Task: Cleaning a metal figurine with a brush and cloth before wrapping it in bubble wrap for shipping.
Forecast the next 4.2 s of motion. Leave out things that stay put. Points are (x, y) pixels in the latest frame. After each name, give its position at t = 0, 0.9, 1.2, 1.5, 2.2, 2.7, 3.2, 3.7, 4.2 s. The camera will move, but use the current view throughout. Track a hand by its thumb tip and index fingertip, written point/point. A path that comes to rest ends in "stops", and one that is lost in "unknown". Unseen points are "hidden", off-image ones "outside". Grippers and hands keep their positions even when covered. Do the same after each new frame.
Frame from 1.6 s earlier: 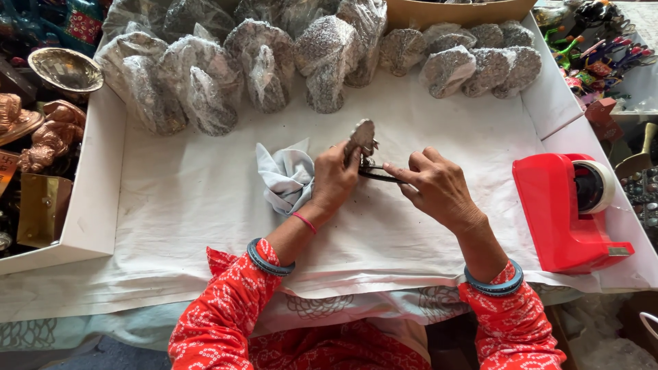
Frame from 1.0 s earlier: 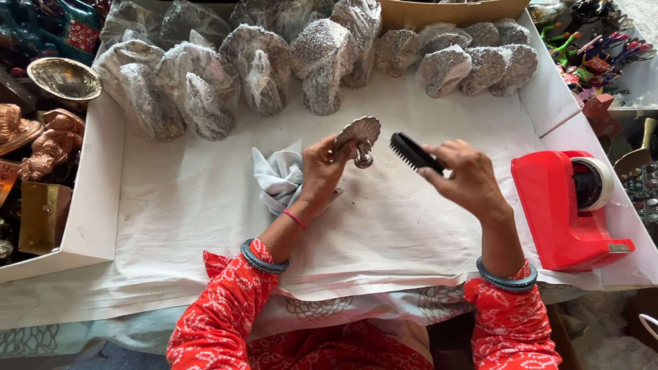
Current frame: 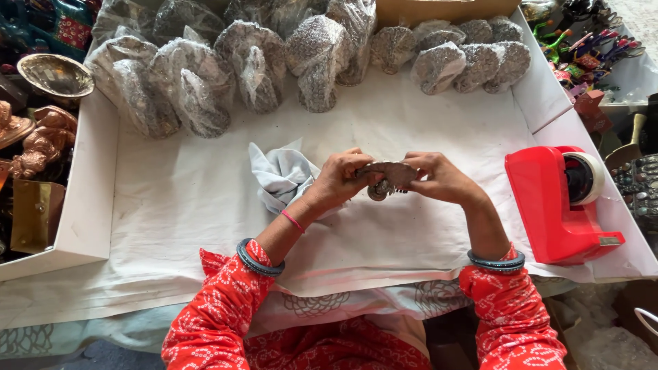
metal peacock figurine: (387, 175) (354, 140) (352, 152) (335, 161) (344, 182) stops
black bristle brush: (403, 187) (388, 167) (396, 165) (387, 169) (385, 178) (381, 176) (382, 176) (375, 176) (373, 175)
left hand: (379, 176)/(380, 166) (349, 146)/(349, 139) (343, 153)/(344, 147) (332, 159)/(337, 156) (345, 174)/(345, 172) (343, 175)/(346, 171) (344, 174)/(345, 171) (342, 173)/(344, 166) (341, 173)/(343, 164)
right hand: (402, 185)/(402, 178) (396, 174)/(396, 157) (401, 177)/(401, 160) (395, 178)/(396, 159) (392, 192)/(390, 176) (388, 190)/(386, 171) (391, 188)/(389, 173) (382, 196)/(377, 179) (379, 199)/(374, 175)

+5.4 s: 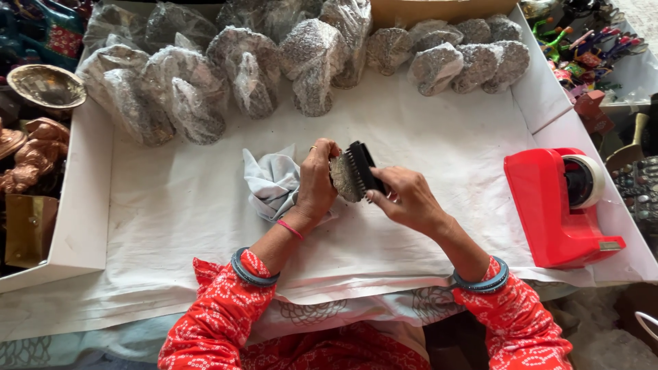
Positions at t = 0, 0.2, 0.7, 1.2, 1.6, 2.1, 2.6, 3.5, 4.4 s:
metal peacock figurine: (343, 178) (343, 178) (353, 169) (348, 167) (356, 169) (322, 154) (334, 168) (331, 161) (343, 179)
black bristle brush: (363, 170) (361, 169) (349, 180) (343, 185) (347, 177) (345, 184) (358, 167) (341, 194) (363, 166)
left hand: (340, 166)/(333, 151) (349, 170)/(339, 139) (354, 175)/(351, 137) (350, 173)/(353, 154) (356, 178)/(357, 158) (329, 150)/(329, 135) (345, 162)/(345, 149) (335, 156)/(336, 136) (363, 178)/(357, 149)
right hand: (367, 197)/(366, 173) (366, 194)/(368, 170) (358, 204)/(357, 178) (354, 209)/(348, 186) (356, 202)/(354, 176) (354, 210)/(349, 187) (362, 197)/(361, 174) (354, 217)/(347, 196) (368, 191)/(368, 167)

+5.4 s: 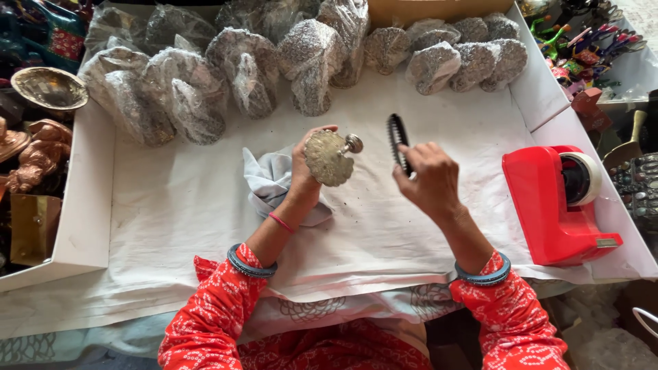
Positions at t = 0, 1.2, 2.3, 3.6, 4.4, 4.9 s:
metal peacock figurine: (329, 157) (280, 147) (264, 142) (314, 130) (186, 130) (298, 127)
black bristle brush: (399, 144) (428, 130) (502, 202) stops
pale grey cloth: (271, 184) (271, 184) (307, 147) (352, 145) (284, 166) (263, 307)
left hand: (339, 148)/(337, 129) (285, 135)/(280, 123) (265, 130)/(258, 116) (306, 117)/(317, 107) (196, 122)/(185, 92) (301, 109)/(307, 99)
right hand: (397, 167)/(400, 149) (418, 125)/(441, 95) (318, 168)/(312, 158) (365, 158)/(363, 143) (307, 171)/(313, 164) (287, 305)/(263, 284)

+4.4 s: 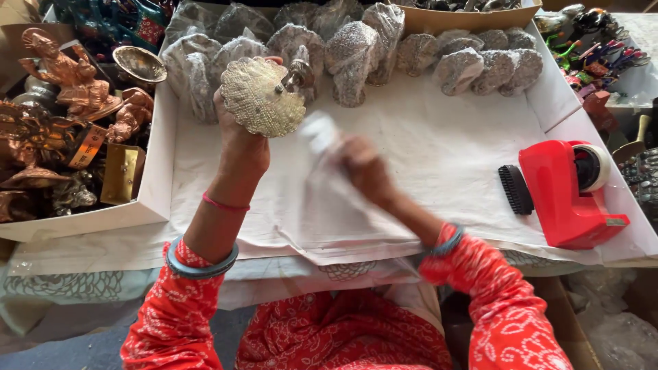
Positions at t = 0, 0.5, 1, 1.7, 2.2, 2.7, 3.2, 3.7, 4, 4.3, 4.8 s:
metal peacock figurine: (263, 97) (344, 110) (359, 155) (367, 168) (354, 149) (390, 134) (369, 145) (364, 146) (354, 143) (370, 149) (374, 158)
pale grey cloth: (322, 149) (303, 264) (377, 137) (369, 138) (375, 135) (413, 160) (385, 124) (382, 122) (376, 146) (401, 129) (390, 141)
left hand: (273, 90)/(267, 65) (349, 94)/(354, 86) (364, 141)/(374, 143) (378, 157)/(379, 147) (362, 137)/(371, 136) (372, 138)/(384, 140) (351, 128)/(367, 131) (348, 129)/(363, 134) (336, 127)/(353, 134) (341, 127)/(361, 145) (357, 130)/(375, 145)
right hand: (340, 156)/(346, 150) (321, 268)/(302, 246) (377, 154)/(379, 135) (377, 157)/(378, 134) (378, 159)/(383, 130) (410, 124)/(408, 127) (395, 152)/(385, 129) (390, 151)/(382, 131) (389, 171)/(380, 158) (407, 144)/(405, 133) (393, 152)/(388, 142)

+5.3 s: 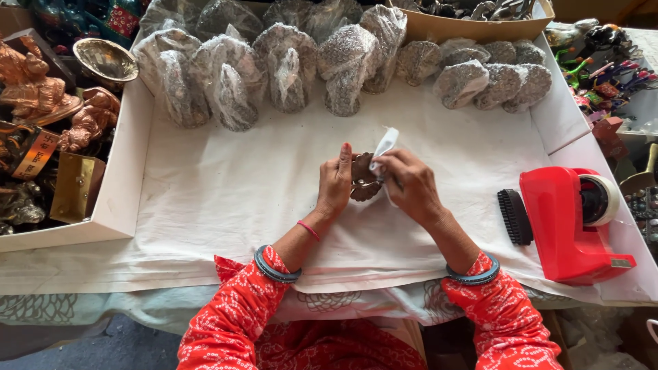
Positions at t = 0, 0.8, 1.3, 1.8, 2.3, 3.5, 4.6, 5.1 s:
metal peacock figurine: (364, 178) (369, 188) (371, 190) (370, 191) (370, 193) (369, 183) (352, 169) (350, 165)
pale grey cloth: (383, 152) (377, 147) (377, 147) (379, 151) (382, 154) (390, 144) (378, 161) (380, 196)
left hand: (348, 145)/(366, 161) (354, 151)/(368, 172) (355, 152)/(371, 155) (355, 151)/(373, 153) (360, 154)/(373, 160) (353, 152)/(366, 149) (327, 145)/(342, 144) (326, 146)/(342, 145)
right hand: (386, 169)/(378, 160) (377, 173)/(373, 165) (382, 173)/(375, 163) (381, 178)/(374, 166) (379, 182)/(377, 174) (386, 170)/(384, 162) (373, 181)/(377, 145) (376, 180)/(370, 157)

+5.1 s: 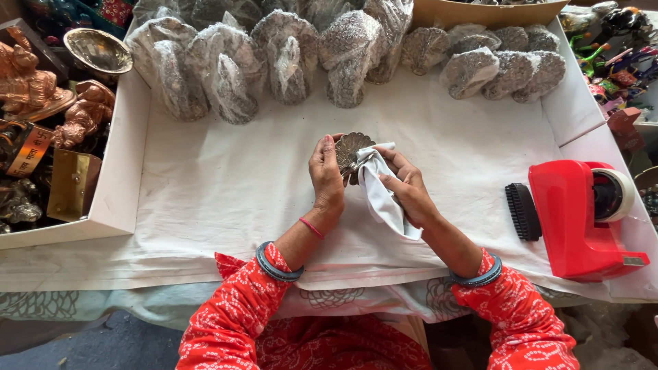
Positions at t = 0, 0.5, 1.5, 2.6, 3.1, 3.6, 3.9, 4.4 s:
metal peacock figurine: (352, 157) (361, 161) (367, 161) (368, 162) (352, 151) (359, 152) (362, 152) (366, 157)
pale grey cloth: (382, 190) (386, 200) (413, 164) (404, 168) (372, 160) (395, 174) (395, 178) (398, 183)
left hand: (326, 138)/(343, 137) (340, 140)/(351, 142) (343, 137)/(353, 142) (354, 144)/(357, 149) (338, 138)/(345, 142) (337, 138)/(344, 139) (343, 139)/(351, 140) (351, 143)/(357, 144)
right hand: (378, 174)/(373, 150) (380, 182)/(371, 161) (422, 150)/(425, 133) (411, 149)/(407, 133) (374, 184)/(369, 168) (397, 159)/(394, 148) (399, 154)/(393, 149) (398, 149)/(393, 149)

